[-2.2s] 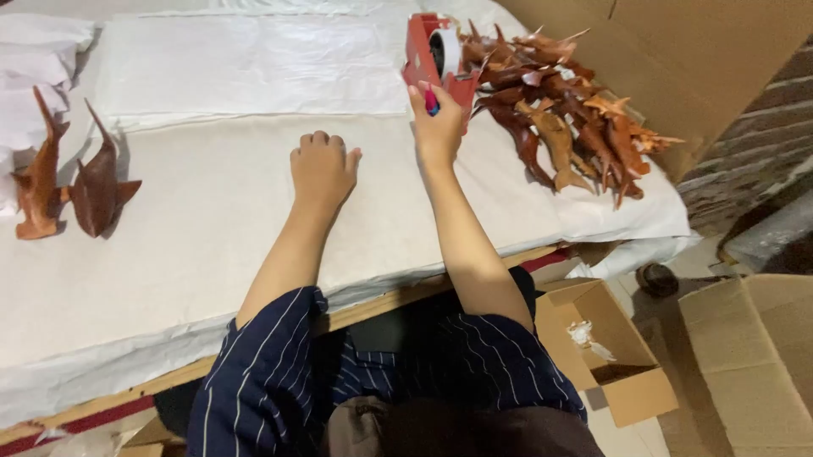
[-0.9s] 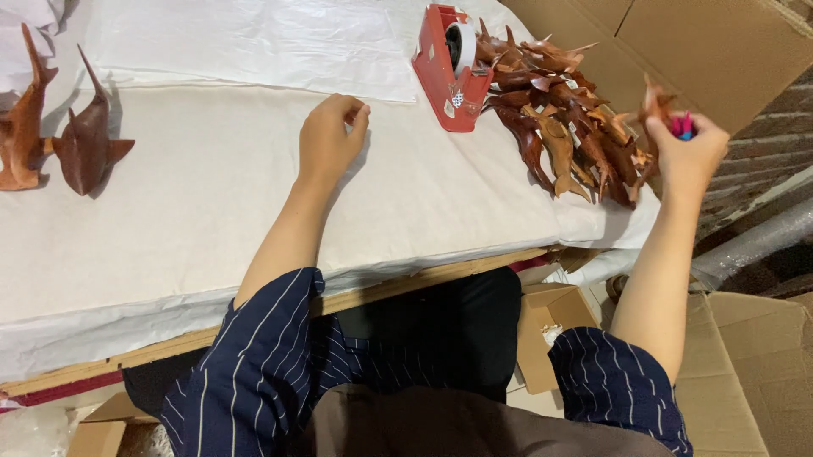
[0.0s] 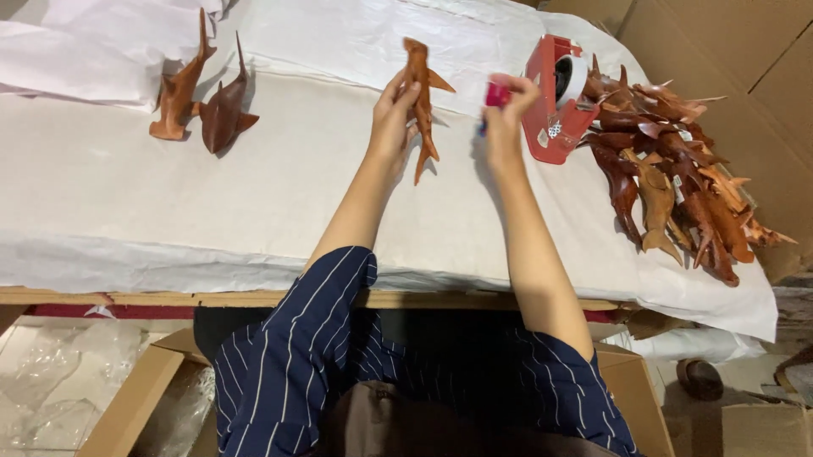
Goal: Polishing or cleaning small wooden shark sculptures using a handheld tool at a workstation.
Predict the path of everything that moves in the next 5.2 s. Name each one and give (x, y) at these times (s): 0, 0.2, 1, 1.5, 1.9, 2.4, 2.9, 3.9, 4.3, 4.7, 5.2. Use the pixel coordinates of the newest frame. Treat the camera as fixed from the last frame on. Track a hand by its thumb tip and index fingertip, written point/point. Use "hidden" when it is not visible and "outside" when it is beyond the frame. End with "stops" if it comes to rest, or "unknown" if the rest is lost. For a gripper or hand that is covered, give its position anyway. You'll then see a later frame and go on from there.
light brown wooden hammerhead shark: (420, 102) (445, 107) (468, 116) (480, 118) (465, 116) (472, 113) (467, 117) (474, 115) (470, 103) (474, 103) (464, 119)
small pink and blue cloth: (495, 99) (531, 94) (502, 94) (544, 91) (497, 92) (504, 87) (498, 99) (532, 89) (527, 88) (516, 96) (527, 89)
left hand: (417, 86)/(414, 67) (440, 92)/(441, 85) (458, 115)/(468, 98) (470, 121)/(480, 100) (460, 117)/(469, 95) (467, 116)/(474, 93) (464, 123)/(467, 98) (467, 122)/(470, 97) (461, 111)/(466, 89) (466, 112)/(467, 82) (453, 138)/(456, 71)
right hand: (492, 117)/(511, 82) (527, 96)/(541, 84) (497, 96)/(495, 85) (553, 89)/(557, 85) (497, 95)/(493, 87) (511, 104)/(504, 85) (505, 106)/(495, 96) (532, 99)/(533, 80) (520, 95)/(527, 81) (513, 100)/(520, 82) (526, 95)/(529, 74)

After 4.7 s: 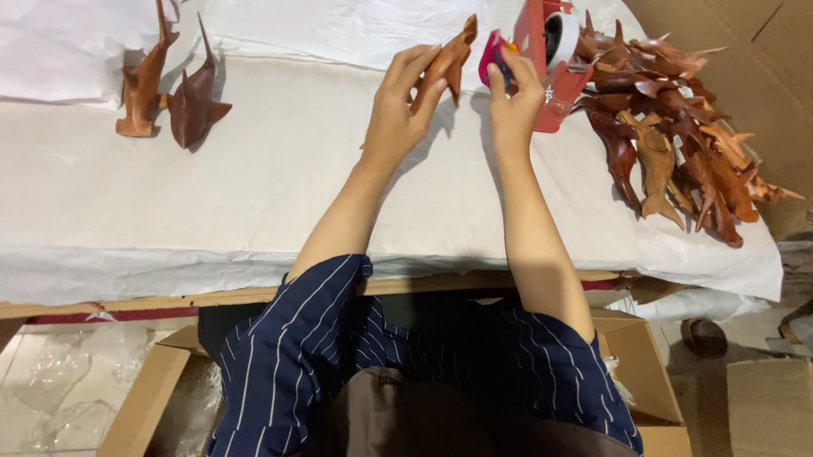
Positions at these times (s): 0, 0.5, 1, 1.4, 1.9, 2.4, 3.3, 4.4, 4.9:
light brown wooden hammerhead shark: (443, 69) (440, 88) (454, 90) (442, 88) (445, 91) (463, 79) (436, 84) stops
small pink and blue cloth: (495, 60) (504, 51) (501, 54) (464, 62) (475, 76) (501, 71) (485, 65) (473, 72) (475, 79)
left hand: (440, 80)/(440, 47) (433, 110)/(429, 37) (427, 95)/(447, 90) (423, 89)/(437, 86) (434, 97)/(449, 103) (442, 85)/(465, 62) (453, 106)/(443, 94) (444, 99)/(442, 87) (453, 114)/(443, 71)
right hand: (493, 64)/(499, 44) (503, 57)/(505, 33) (505, 62)/(500, 44) (479, 76)/(460, 53) (474, 78)/(467, 76) (497, 70)/(498, 62) (483, 64)/(483, 54) (465, 74)/(461, 56) (470, 78)/(474, 95)

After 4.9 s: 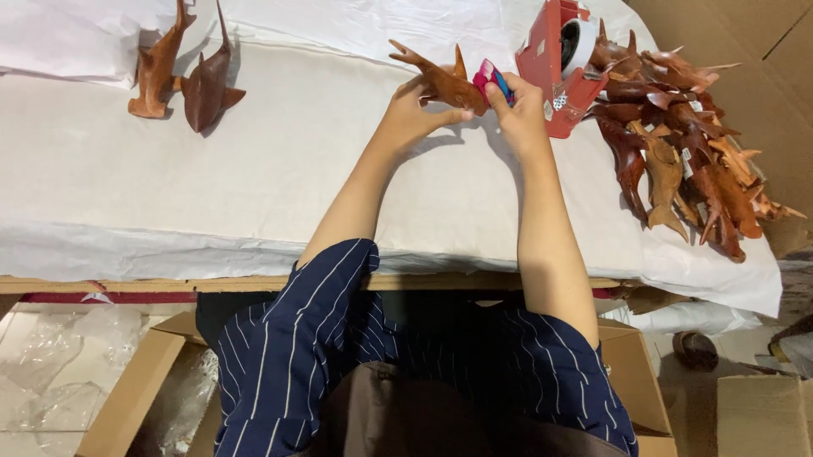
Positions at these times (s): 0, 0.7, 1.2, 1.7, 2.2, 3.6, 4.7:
light brown wooden hammerhead shark: (450, 86) (450, 83) (452, 89) (469, 102) (468, 105) (426, 86) (461, 97)
small pink and blue cloth: (492, 81) (493, 71) (484, 84) (505, 85) (501, 75) (461, 74) (523, 74)
left hand: (469, 115)/(461, 71) (463, 96)/(464, 78) (463, 103)/(466, 89) (478, 120)/(482, 95) (476, 118)/(471, 117) (427, 67)/(442, 74) (470, 96)/(461, 91)
right hand: (487, 80)/(489, 98) (495, 72)/(487, 68) (477, 84)/(491, 107) (489, 84)/(504, 106) (516, 65)/(480, 71) (468, 75)/(463, 50) (520, 64)/(510, 65)

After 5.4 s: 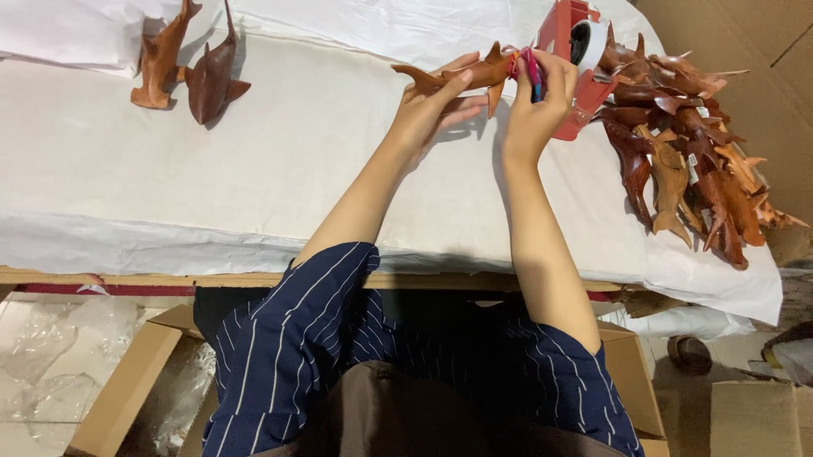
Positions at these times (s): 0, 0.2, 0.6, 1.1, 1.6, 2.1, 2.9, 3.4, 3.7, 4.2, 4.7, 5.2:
light brown wooden hammerhead shark: (467, 76) (458, 68) (470, 80) (459, 63) (487, 96) (435, 66) (455, 105) (441, 107) (446, 95) (455, 95) (451, 94) (397, 68)
small pink and blue cloth: (527, 72) (502, 67) (517, 77) (494, 76) (516, 75) (454, 99) (478, 80) (464, 92) (519, 56) (488, 84) (487, 51) (415, 100)
left hand: (470, 75)/(477, 54) (461, 69)/(461, 44) (477, 89)/(479, 57) (469, 81)/(463, 40) (484, 93)/(477, 52) (432, 60)/(405, 35) (447, 66)/(453, 74) (438, 68)/(436, 81) (436, 56)/(455, 64) (452, 64)/(453, 52) (446, 59)/(446, 47) (384, 43)/(392, 49)
right hand: (525, 60)/(529, 53) (499, 75)/(504, 42) (516, 77)/(517, 51) (489, 75)/(488, 53) (505, 83)/(507, 50) (468, 103)/(442, 87) (476, 91)/(465, 64) (470, 86)/(457, 83) (510, 59)/(514, 44) (470, 82)/(470, 90) (489, 70)/(488, 36) (432, 118)/(412, 83)

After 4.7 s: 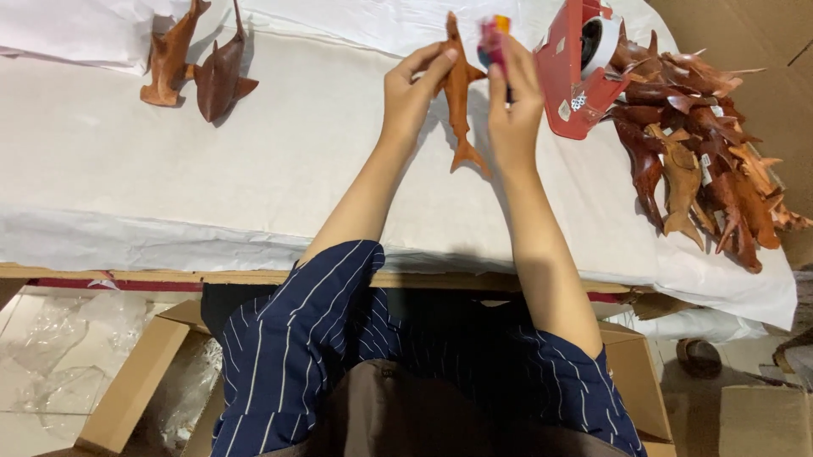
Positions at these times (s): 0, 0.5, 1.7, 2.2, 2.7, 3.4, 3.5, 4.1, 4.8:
light brown wooden hammerhead shark: (457, 89) (403, 63) (399, 59) (458, 80) (411, 54) (415, 45) (429, 45) (450, 52) (448, 58)
small pink and blue cloth: (494, 46) (421, 95) (475, 107) (475, 90) (472, 84) (481, 91) (518, 85) (443, 50) (485, 46)
left hand: (453, 53)/(453, 41) (390, 38)/(398, 44) (368, 29)/(371, 25) (447, 49)/(447, 31) (387, 27)/(401, 22) (386, 22)/(398, 19) (398, 24)/(409, 28) (415, 35)/(416, 47) (427, 34)/(409, 58)
right hand: (496, 64)/(496, 30) (438, 114)/(419, 78) (497, 100)/(466, 97) (457, 88)/(456, 92) (478, 81)/(465, 73) (451, 98)/(462, 83) (481, 84)/(498, 73) (452, 77)/(441, 50) (498, 50)/(476, 37)

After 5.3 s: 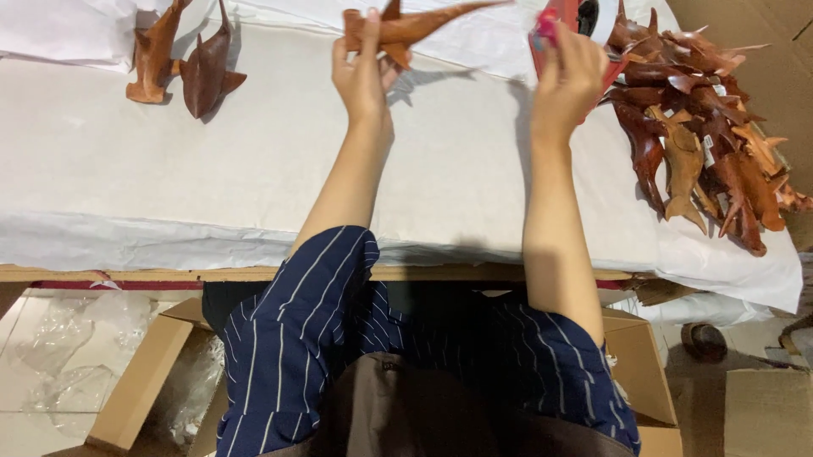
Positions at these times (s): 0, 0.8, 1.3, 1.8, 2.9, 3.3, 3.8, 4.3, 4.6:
light brown wooden hammerhead shark: (409, 28) (439, 45) (435, 35) (437, 31) (449, 47) (434, 53) (407, 49) (442, 79) (445, 76)
small pink and blue cloth: (547, 27) (483, 50) (498, 30) (506, 55) (566, 55) (459, 80) (473, 91) (464, 90) (463, 93)
left hand: (371, 13)/(366, 32) (428, 24)/(412, 13) (410, 16)/(395, 20) (415, 16)/(395, 19) (424, 25)/(410, 3) (418, 23)/outside (376, 7)/outside (425, 27)/(439, 9) (426, 30)/(438, 10)
right hand: (548, 39)/(551, 24) (474, 67)/(476, 48) (499, 39)/(493, 21) (507, 47)/(506, 48) (569, 44)/(568, 39) (461, 85)/(459, 102) (468, 83)/(461, 88) (483, 63)/(462, 95) (459, 90)/(449, 101)

